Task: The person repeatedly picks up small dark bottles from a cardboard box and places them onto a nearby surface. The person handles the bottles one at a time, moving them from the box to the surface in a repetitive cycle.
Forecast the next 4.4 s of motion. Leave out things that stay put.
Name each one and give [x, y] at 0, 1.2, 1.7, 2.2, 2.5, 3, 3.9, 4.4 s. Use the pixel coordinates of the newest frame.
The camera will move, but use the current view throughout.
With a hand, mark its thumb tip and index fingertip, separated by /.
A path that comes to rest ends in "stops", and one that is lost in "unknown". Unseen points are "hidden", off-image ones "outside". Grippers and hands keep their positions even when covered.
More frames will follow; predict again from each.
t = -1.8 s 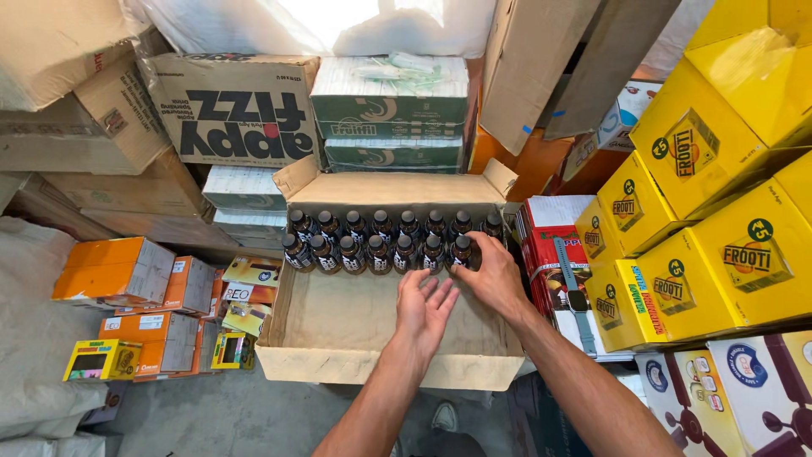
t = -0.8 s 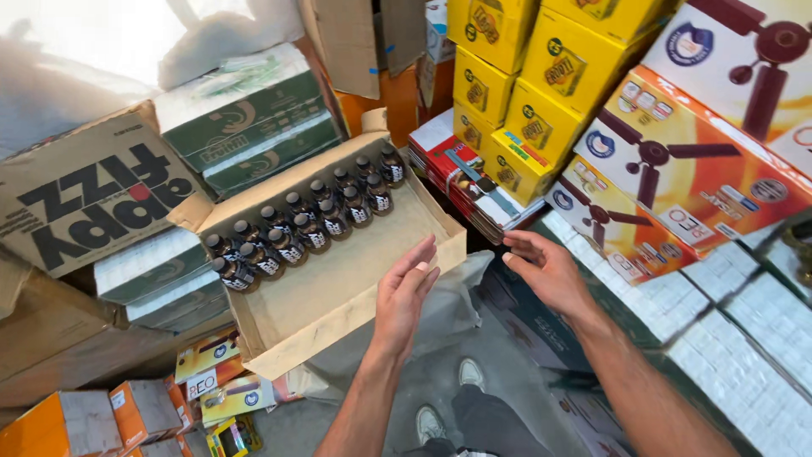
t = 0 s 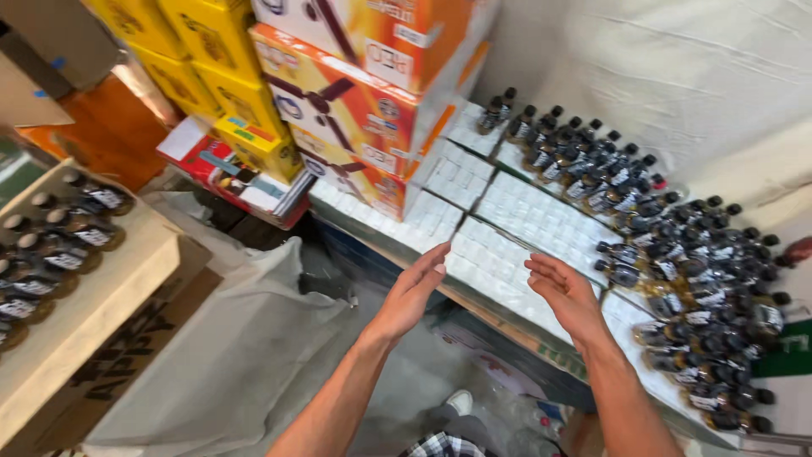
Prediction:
small dark Appy Fizz bottle: [622, 273] [635, 271] [629, 271] [621, 251] [560, 249] [334, 270] [52, 223] [94, 208]
left hand: [441, 267]/[448, 243] [628, 281]/[612, 288] [614, 278]/[601, 274] [605, 280]/[590, 244] [544, 276]/[531, 239] [326, 300]/[314, 262] outside/[25, 236] [26, 211]/[92, 222]
right hand: [528, 280]/[531, 255] [643, 285]/[641, 266] [629, 297]/[637, 265] [611, 282]/[616, 240] [551, 283]/[559, 232] [329, 312]/[346, 242] [65, 249]/[70, 196] [111, 222]/[95, 191]

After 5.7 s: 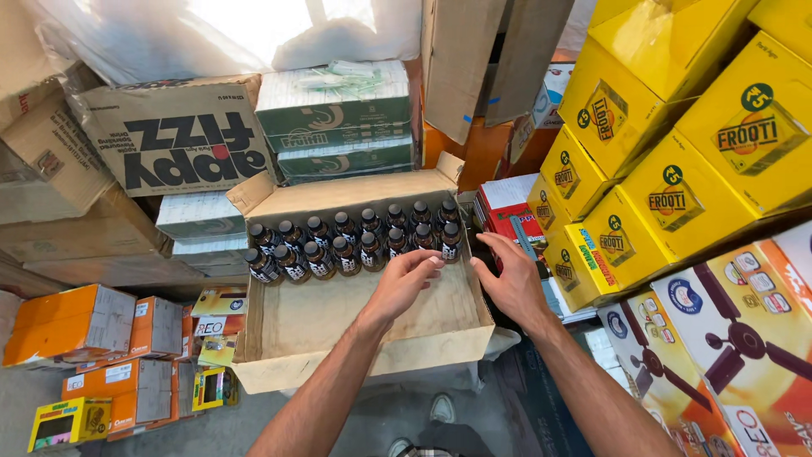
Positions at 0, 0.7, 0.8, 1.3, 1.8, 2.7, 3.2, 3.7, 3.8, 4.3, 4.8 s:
left hand: [438, 260]/[444, 255] [488, 357]/[499, 323] [510, 384]/[522, 348] outside outside outside outside outside outside outside outside
right hand: [473, 259]/[475, 235] [543, 397]/[550, 372] [564, 430]/[572, 402] outside outside outside outside outside outside outside outside

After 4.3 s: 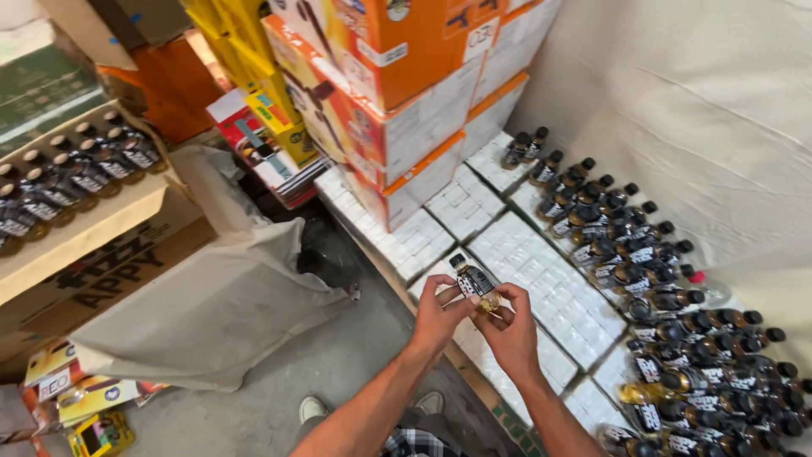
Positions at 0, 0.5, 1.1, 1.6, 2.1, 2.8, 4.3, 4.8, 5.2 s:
small dark Appy Fizz bottle: [475, 283] [292, 289] [25, 323] outside outside outside outside stops
left hand: [479, 298]/[456, 282] [274, 315]/[273, 278] outside outside outside outside outside outside [142, 281]/[148, 287]
right hand: [469, 305]/[496, 287] [274, 325]/[305, 269] outside outside outside outside outside outside [172, 291]/[174, 330]

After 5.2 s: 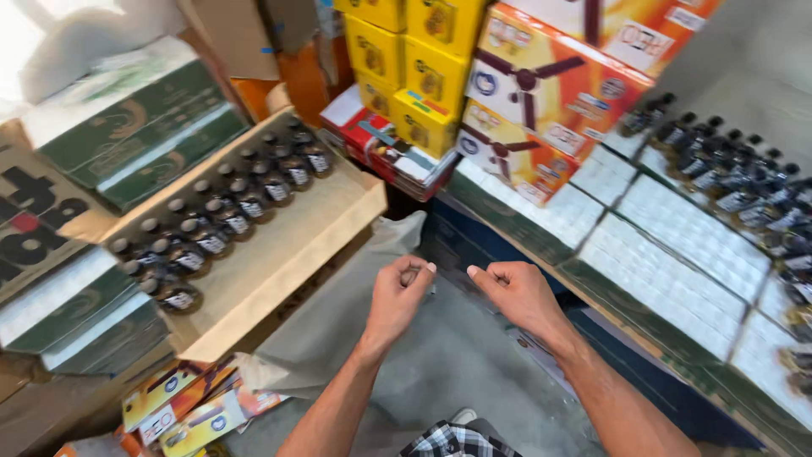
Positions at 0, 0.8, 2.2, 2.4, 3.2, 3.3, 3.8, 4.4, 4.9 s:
small dark Appy Fizz bottle: hidden outside outside outside outside outside outside [585, 285] [366, 318]
left hand: [431, 268]/[434, 273] [701, 309]/[705, 314] outside outside outside outside outside/[805, 224] [574, 294]/[559, 261] [363, 332]/[350, 293]
right hand: [477, 271]/[497, 305] [795, 348]/outside outside outside outside outside outside [597, 303]/[576, 261] [399, 325]/[373, 289]

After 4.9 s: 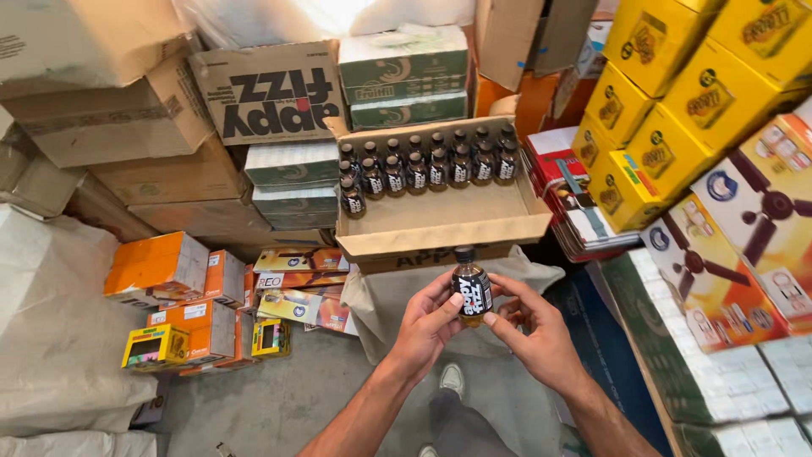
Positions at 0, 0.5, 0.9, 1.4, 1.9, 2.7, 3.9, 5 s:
small dark Appy Fizz bottle: [471, 288] [408, 210] [389, 192] [377, 202] stops
left hand: [460, 297]/[468, 267] [408, 210]/[397, 179] [368, 188]/[342, 142] [359, 190]/[337, 164] [340, 194]/[330, 161] [383, 193]/[393, 149] outside outside
right hand: [489, 317]/[487, 277] [415, 188]/[409, 167] [385, 175]/[388, 166] [375, 192]/[373, 182] [372, 199]/[372, 176] [449, 214]/[464, 184] outside outside

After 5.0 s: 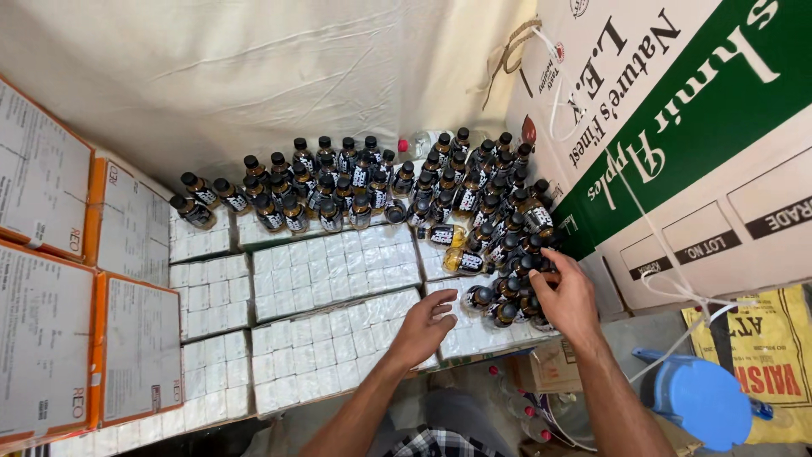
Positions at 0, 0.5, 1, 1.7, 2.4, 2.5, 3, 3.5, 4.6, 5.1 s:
small dark Appy Fizz bottle: [538, 217] [538, 217] [534, 219] [508, 234] [377, 327] [355, 354] outside outside outside outside
left hand: [452, 320]/[456, 293] [523, 260]/[527, 240] [517, 243]/[523, 231] [480, 220]/[496, 243] [390, 358]/[372, 334] [367, 390]/[350, 363] outside outside outside outside
right hand: [535, 269]/[542, 247] [559, 239]/[560, 233] [548, 232]/[552, 225] [549, 220]/[528, 214] [396, 349]/[374, 308] [373, 381]/[348, 337] outside outside outside outside

